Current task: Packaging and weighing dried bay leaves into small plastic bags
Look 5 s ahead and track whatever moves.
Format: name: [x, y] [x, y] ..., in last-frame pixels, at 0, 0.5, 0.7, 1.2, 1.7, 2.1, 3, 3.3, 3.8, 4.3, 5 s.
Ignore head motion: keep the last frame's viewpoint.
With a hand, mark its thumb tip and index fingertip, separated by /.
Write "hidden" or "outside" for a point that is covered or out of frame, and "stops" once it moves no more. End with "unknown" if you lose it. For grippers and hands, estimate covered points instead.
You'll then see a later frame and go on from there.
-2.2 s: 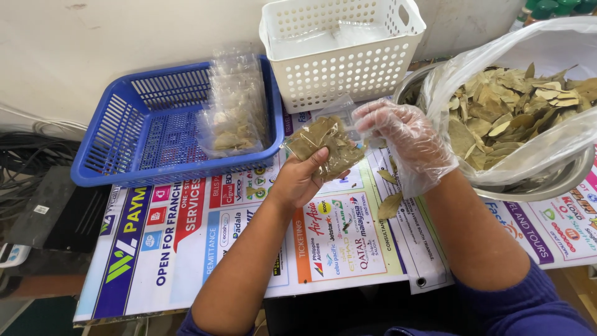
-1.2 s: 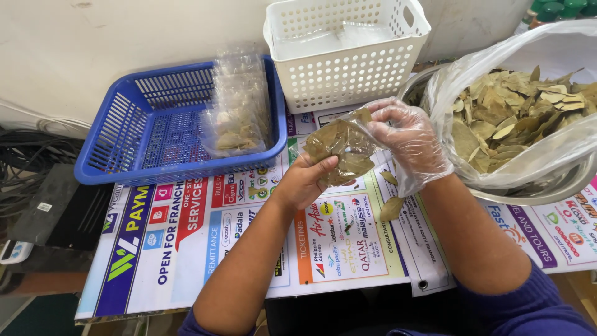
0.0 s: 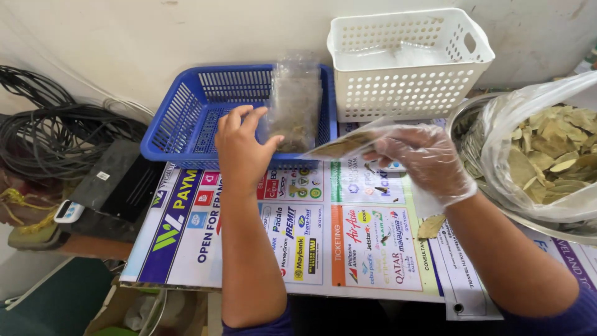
small clear packet of bay leaves: [347, 143] [293, 137] [287, 134] [282, 127] [289, 131] stops
left hand: [280, 141]/[265, 111] [280, 129]/[260, 112] [277, 122]/[264, 112] [275, 140]/[266, 119] [274, 126]/[250, 101] [250, 87]/[250, 116] [261, 69]/[265, 98] [268, 75]/[292, 98] [254, 54]/[256, 78] [409, 43]/[405, 37] [395, 48]/[398, 55]
right hand: [376, 145]/[369, 137] [313, 140]/[309, 136] [305, 141]/[308, 142] [294, 139]/[294, 136] [313, 138]/[310, 132] [390, 192]/[383, 184] [405, 189]/[393, 183] [407, 192]/[396, 184] [405, 203]/[398, 194] [403, 219]/[397, 205] [397, 225]/[393, 210]

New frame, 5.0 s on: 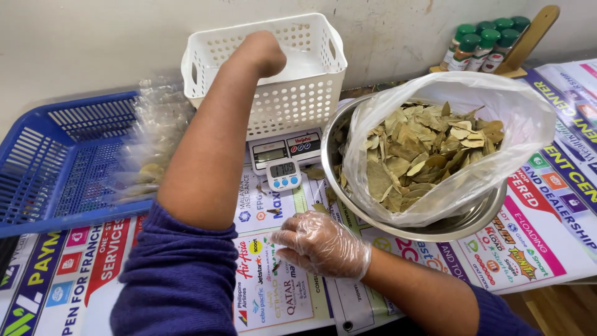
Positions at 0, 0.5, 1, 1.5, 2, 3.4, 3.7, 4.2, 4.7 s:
small clear plastic bag: [297, 65] [297, 78] [266, 180] [262, 190] [270, 199] [265, 205] [263, 204] [284, 196] [271, 214]
left hand: [265, 58]/[271, 64] [269, 85]/[256, 92] [256, 194]/[246, 196] [262, 199]/[254, 204] [260, 198]/[256, 199] [261, 199]/[254, 179] [248, 189]/[244, 183] [283, 235]/[282, 180] [279, 237]/[274, 172]
right hand: [275, 252]/[270, 237] [275, 240]/[271, 232] [295, 209]/[290, 187] [291, 210]/[290, 193] [291, 216]/[294, 200] [291, 212]/[280, 216] [290, 213]/[278, 211] [301, 202]/[283, 199] [287, 227]/[286, 231]

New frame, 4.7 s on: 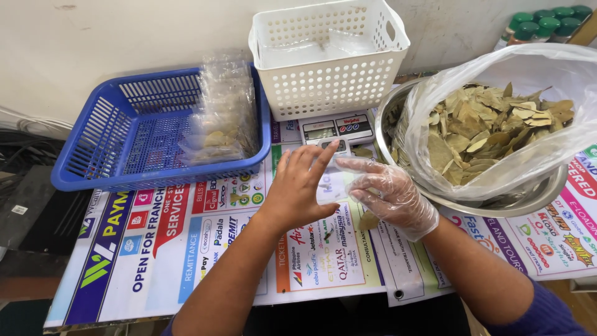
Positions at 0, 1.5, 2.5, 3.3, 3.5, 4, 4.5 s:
large plastic bag of bay leaves: [499, 122] [499, 122] [534, 107] [517, 124] [510, 122] stops
right hand: [351, 190]/[351, 194] [437, 168]/[441, 148] [490, 132]/[493, 115] [506, 155]/[503, 115] [500, 189]/[498, 126] [483, 142]/[467, 98] [493, 134]/[486, 92]

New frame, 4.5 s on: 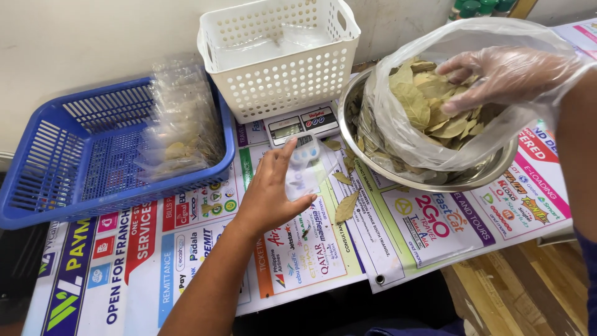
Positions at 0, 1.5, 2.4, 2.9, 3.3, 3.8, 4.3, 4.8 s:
small clear plastic bag: [305, 166] [318, 180] [305, 183] [293, 178] [295, 175] [297, 171] [292, 163] [288, 143]
bunch of dried bay leaves: hidden [486, 31] [330, 117] [318, 122] [329, 117] [305, 164] [295, 172] [286, 151]
left hand: [313, 198]/[296, 139] [325, 212]/[316, 154] [293, 188]/[325, 166] [274, 174]/[322, 161] [276, 179]/[317, 156] [270, 175]/[315, 161] [224, 153]/[307, 153] [276, 157]/[285, 147]
right hand: [445, 111]/[436, 72] [482, 38]/[500, 12] [322, 120]/[328, 107] [311, 130]/[317, 118] [320, 123]/[325, 103] [316, 138]/[313, 130] [307, 151]/[312, 149] [321, 124]/[318, 123]

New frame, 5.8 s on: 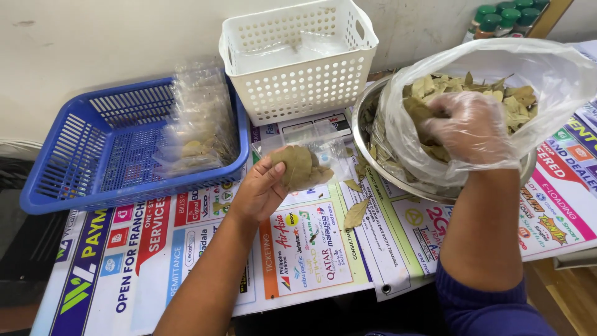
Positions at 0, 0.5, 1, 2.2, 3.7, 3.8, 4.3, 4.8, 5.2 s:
small clear plastic bag: [304, 160] [300, 158] [298, 158] [304, 164] [312, 171] [313, 172] [302, 166] [297, 167] [310, 173]
bunch of dried bay leaves: [300, 167] [299, 167] [302, 167] [302, 169] [311, 175] [312, 176] [300, 170] [295, 170] [309, 177]
bunch of dried bay leaves: [422, 119] [486, 68] [350, 128] [306, 164] [314, 171] [315, 172] [302, 165] [297, 166] [311, 173]
left hand: [283, 168]/[302, 150] [282, 167]/[297, 148] [287, 164]/[298, 145] [294, 164]/[302, 145] [301, 168]/[313, 160] [300, 165]/[312, 159] [293, 155]/[304, 154] [290, 155]/[300, 153] [302, 163]/[313, 162]
right hand: [423, 123]/[420, 113] [474, 79]/[499, 76] [351, 134]/[363, 130] [320, 160]/[325, 154] [319, 157]/[320, 152] [318, 156]/[318, 150] [320, 171]/[322, 167] [317, 174]/[319, 172] [315, 165]/[315, 154]

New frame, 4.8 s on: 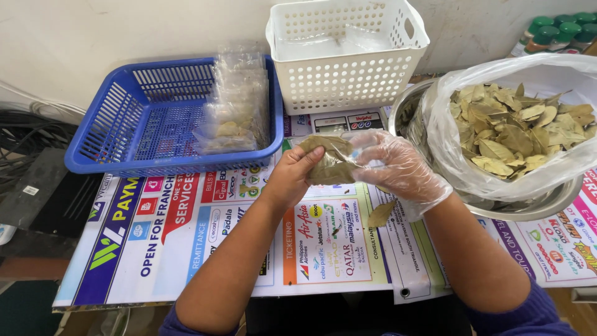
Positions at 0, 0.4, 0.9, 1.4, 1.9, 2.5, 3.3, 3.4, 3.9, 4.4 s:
small clear plastic bag: [332, 159] [345, 166] [348, 165] [338, 161] [347, 163] [351, 167] [338, 152] [335, 155] [342, 165] [340, 152]
bunch of dried bay leaves: [329, 161] [343, 170] [346, 168] [335, 164] [344, 166] [348, 170] [335, 156] [331, 157] [338, 168] [339, 157]
bunch of dried bay leaves: [332, 158] [346, 166] [349, 165] [338, 160] [347, 163] [351, 167] [338, 152] [334, 154] [341, 165] [340, 152]
left hand: [325, 147]/[336, 145] [338, 155]/[348, 156] [337, 158]/[347, 157] [333, 148]/[342, 153] [334, 153]/[344, 157] [342, 161]/[350, 164] [326, 146]/[336, 145] [326, 147]/[336, 146] [336, 156]/[345, 151] [324, 148]/[335, 139]
right hand: [353, 168]/[355, 166] [352, 158]/[353, 147] [355, 149]/[355, 142] [350, 172]/[352, 172] [362, 152]/[359, 148] [360, 159]/[360, 152] [361, 150]/[372, 154] [350, 163]/[360, 161] [354, 165]/[354, 161] [366, 146]/[368, 145]

